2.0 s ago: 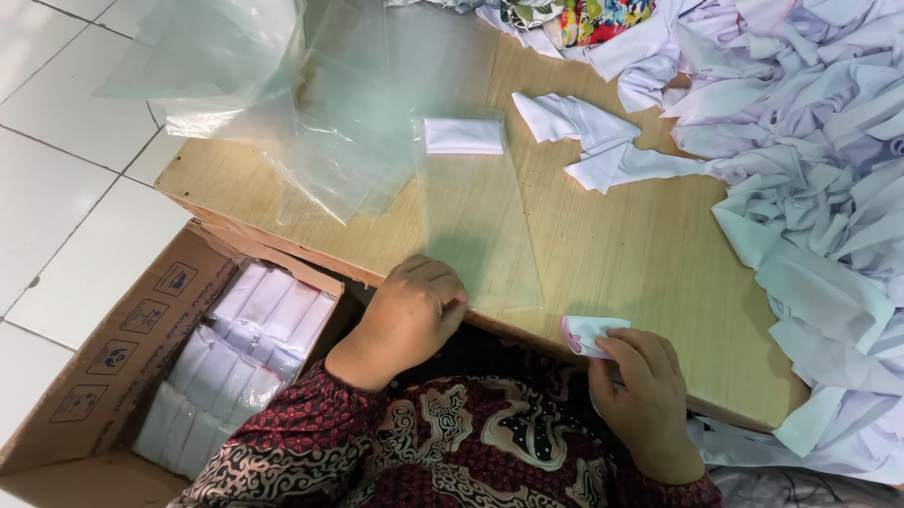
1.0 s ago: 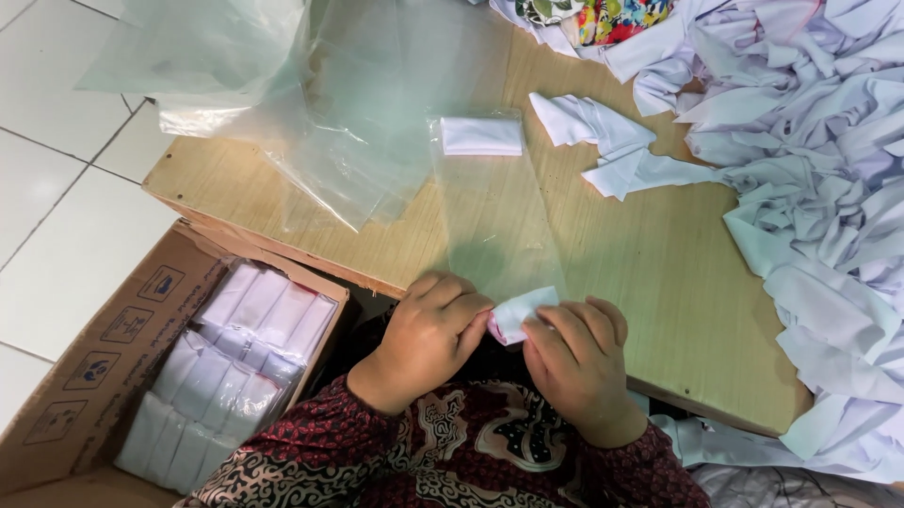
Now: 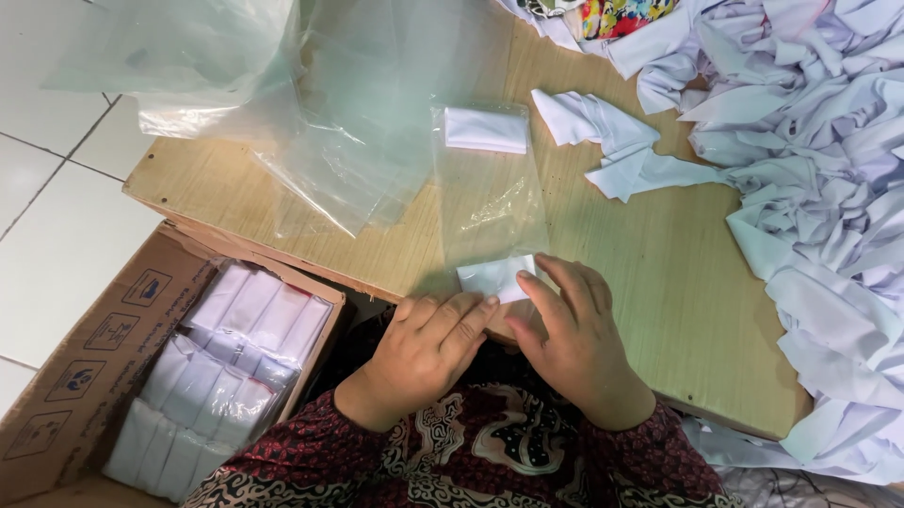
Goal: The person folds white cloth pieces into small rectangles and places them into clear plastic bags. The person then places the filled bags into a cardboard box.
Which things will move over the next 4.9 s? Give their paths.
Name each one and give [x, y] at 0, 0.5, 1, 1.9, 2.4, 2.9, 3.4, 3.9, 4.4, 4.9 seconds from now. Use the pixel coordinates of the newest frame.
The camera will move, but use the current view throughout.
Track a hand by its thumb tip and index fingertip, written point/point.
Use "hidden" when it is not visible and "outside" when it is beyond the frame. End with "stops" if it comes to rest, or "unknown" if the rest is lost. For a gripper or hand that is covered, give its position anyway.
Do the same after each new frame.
small folded white cloth: [497, 278] [497, 285] [498, 284] [475, 212] [468, 168] [474, 174] [419, 143] stops
narrow clear plastic bag: [492, 209] [490, 214] [494, 217] [490, 222] [487, 224] [480, 225] [420, 177] stops
white cloth scrap with blue line: [602, 126] [602, 126] [602, 126] [602, 126] [602, 126] [602, 126] [602, 126] [608, 135] [601, 156] [645, 160]
left hand: [486, 326]/[498, 302] [489, 321]/[496, 316] [503, 373]/[524, 344] [494, 372]/[508, 361] [488, 375]/[508, 358] [463, 320]/[471, 314] [410, 330]/[400, 274] [680, 201]/[698, 171] [585, 135]/[587, 98] [654, 138]/[643, 145]
right hand: [508, 311]/[524, 276] [514, 315]/[514, 315] [559, 321]/[537, 297] [499, 277]/[465, 249] [475, 224]/[453, 196] [505, 202]/[510, 166] [466, 207]/[471, 162] [639, 196]/[650, 171] [640, 193]/[646, 156] [659, 177]/[658, 171]

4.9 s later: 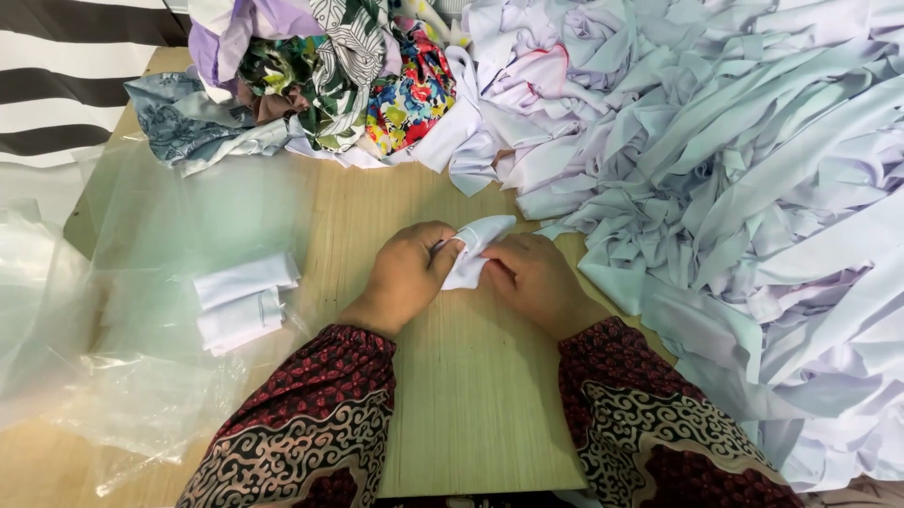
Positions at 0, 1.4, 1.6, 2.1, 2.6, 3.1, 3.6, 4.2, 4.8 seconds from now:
white cloth scrap with blue line: [472, 250] [506, 226] [502, 220] [490, 238] [508, 251] [518, 224] stops
triangular white cloth piece: hidden hidden hidden hidden hidden hidden hidden [711, 157] [516, 271]
left hand: [456, 238]/[456, 243] [431, 217]/[442, 230] [420, 207]/[437, 218] [434, 223]/[442, 236] [472, 258]/[484, 246] [465, 254]/[471, 245] [466, 258]/[473, 253] [466, 260]/[473, 255] [467, 266]/[473, 259]
right hand: [487, 263]/[483, 258] [582, 202]/[563, 205] [593, 195]/[572, 198] [541, 225]/[547, 198] [506, 259]/[495, 243] [646, 205]/[636, 197] [674, 198]/[687, 182] [725, 181]/[725, 194] [637, 217]/[640, 204]

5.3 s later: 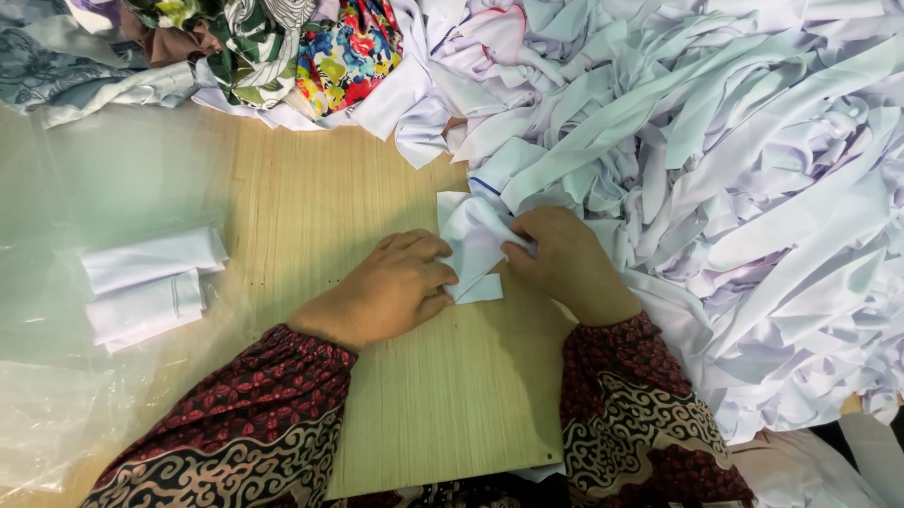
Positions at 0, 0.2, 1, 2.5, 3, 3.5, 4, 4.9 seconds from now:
triangular white cloth piece: [476, 246] [474, 252] [409, 293] [429, 314] [427, 314] [422, 306] stops
left hand: [444, 300]/[450, 280] [446, 274]/[449, 218] [334, 209]/[363, 202] [381, 199]/[358, 189] [366, 196]/[358, 197] [351, 183]/[347, 193] [350, 179]/[346, 193] [346, 176]/[346, 181]
right hand: [506, 247]/[515, 234] [510, 244]/[520, 238] [432, 370]/[414, 370] [476, 304]/[479, 302] [488, 312]/[486, 312] [487, 308]/[488, 310] stops

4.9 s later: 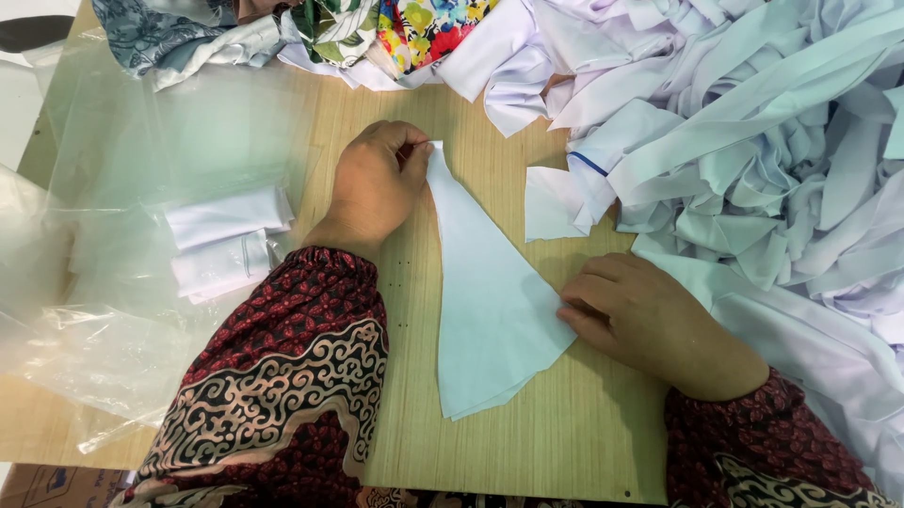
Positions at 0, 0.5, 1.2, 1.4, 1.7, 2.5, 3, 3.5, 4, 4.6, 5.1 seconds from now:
triangular white cloth piece: [489, 295] [490, 295] [498, 331] [498, 333] [497, 324] [481, 314] [491, 306] [504, 304] [504, 304] [508, 304] [506, 322]
left hand: [419, 144]/[420, 149] [433, 162]/[424, 153] [502, 269]/[503, 263] [501, 265]/[502, 263] [456, 239]/[450, 225] [479, 249]/[465, 239] [457, 264]/[485, 277] [483, 298]/[474, 283] [473, 298]/[464, 286] [479, 310]/[460, 288] [476, 331]/[475, 295]
right hand: [563, 309]/[571, 307] [564, 313]/[569, 302] [567, 312]/[567, 299] [566, 311]/[564, 298] [569, 305]/[567, 290] [478, 375]/[488, 353] [436, 384]/[450, 385] [524, 349]/[536, 348] [534, 354]/[525, 331] [553, 317]/[569, 293] [545, 352]/[560, 349]

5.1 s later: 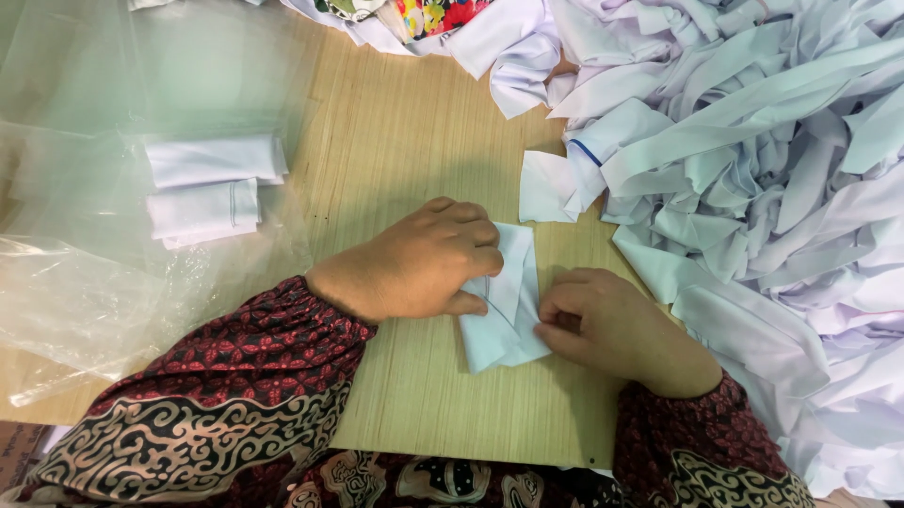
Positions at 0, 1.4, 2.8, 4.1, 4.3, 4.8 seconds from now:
triangular white cloth piece: [504, 299] [507, 312] [506, 327] stops
left hand: [476, 305]/[478, 270] [461, 276]/[451, 272] [472, 293]/[473, 285] [462, 289]/[466, 297] [464, 284]/[466, 299] [448, 316]/[461, 328]
right hand: [538, 331]/[552, 328] [528, 252]/[530, 232] [537, 304]/[528, 299] [529, 330]/[524, 325] stops

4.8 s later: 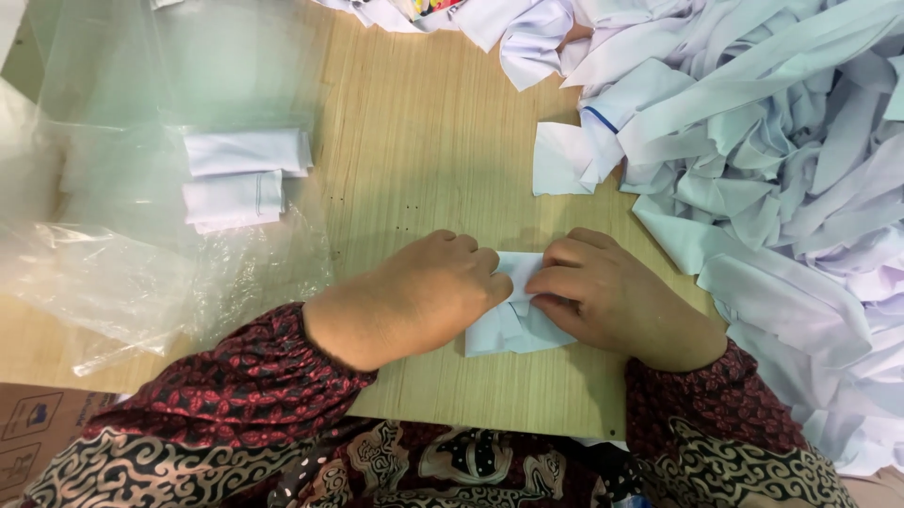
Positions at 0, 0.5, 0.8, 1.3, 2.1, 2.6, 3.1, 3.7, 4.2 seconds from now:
triangular white cloth piece: [514, 305] [510, 305] [513, 305] [521, 305] [521, 303] [516, 299] [514, 282] [520, 280] [514, 274]
left hand: [457, 289]/[470, 300] [459, 328]/[457, 324] [478, 322]/[480, 317] [488, 324]/[491, 304] [488, 330]/[491, 307] [493, 336]/[490, 316] [495, 313]/[494, 299] [489, 282]/[507, 270] [480, 271]/[493, 246]
right hand: [540, 295]/[537, 295] [538, 297]/[537, 299] [535, 295]/[538, 296] [543, 287]/[545, 291] [542, 347]/[552, 334] [531, 337]/[535, 338] [539, 292]/[539, 295] [547, 281]/[547, 279] [541, 272]/[537, 245]

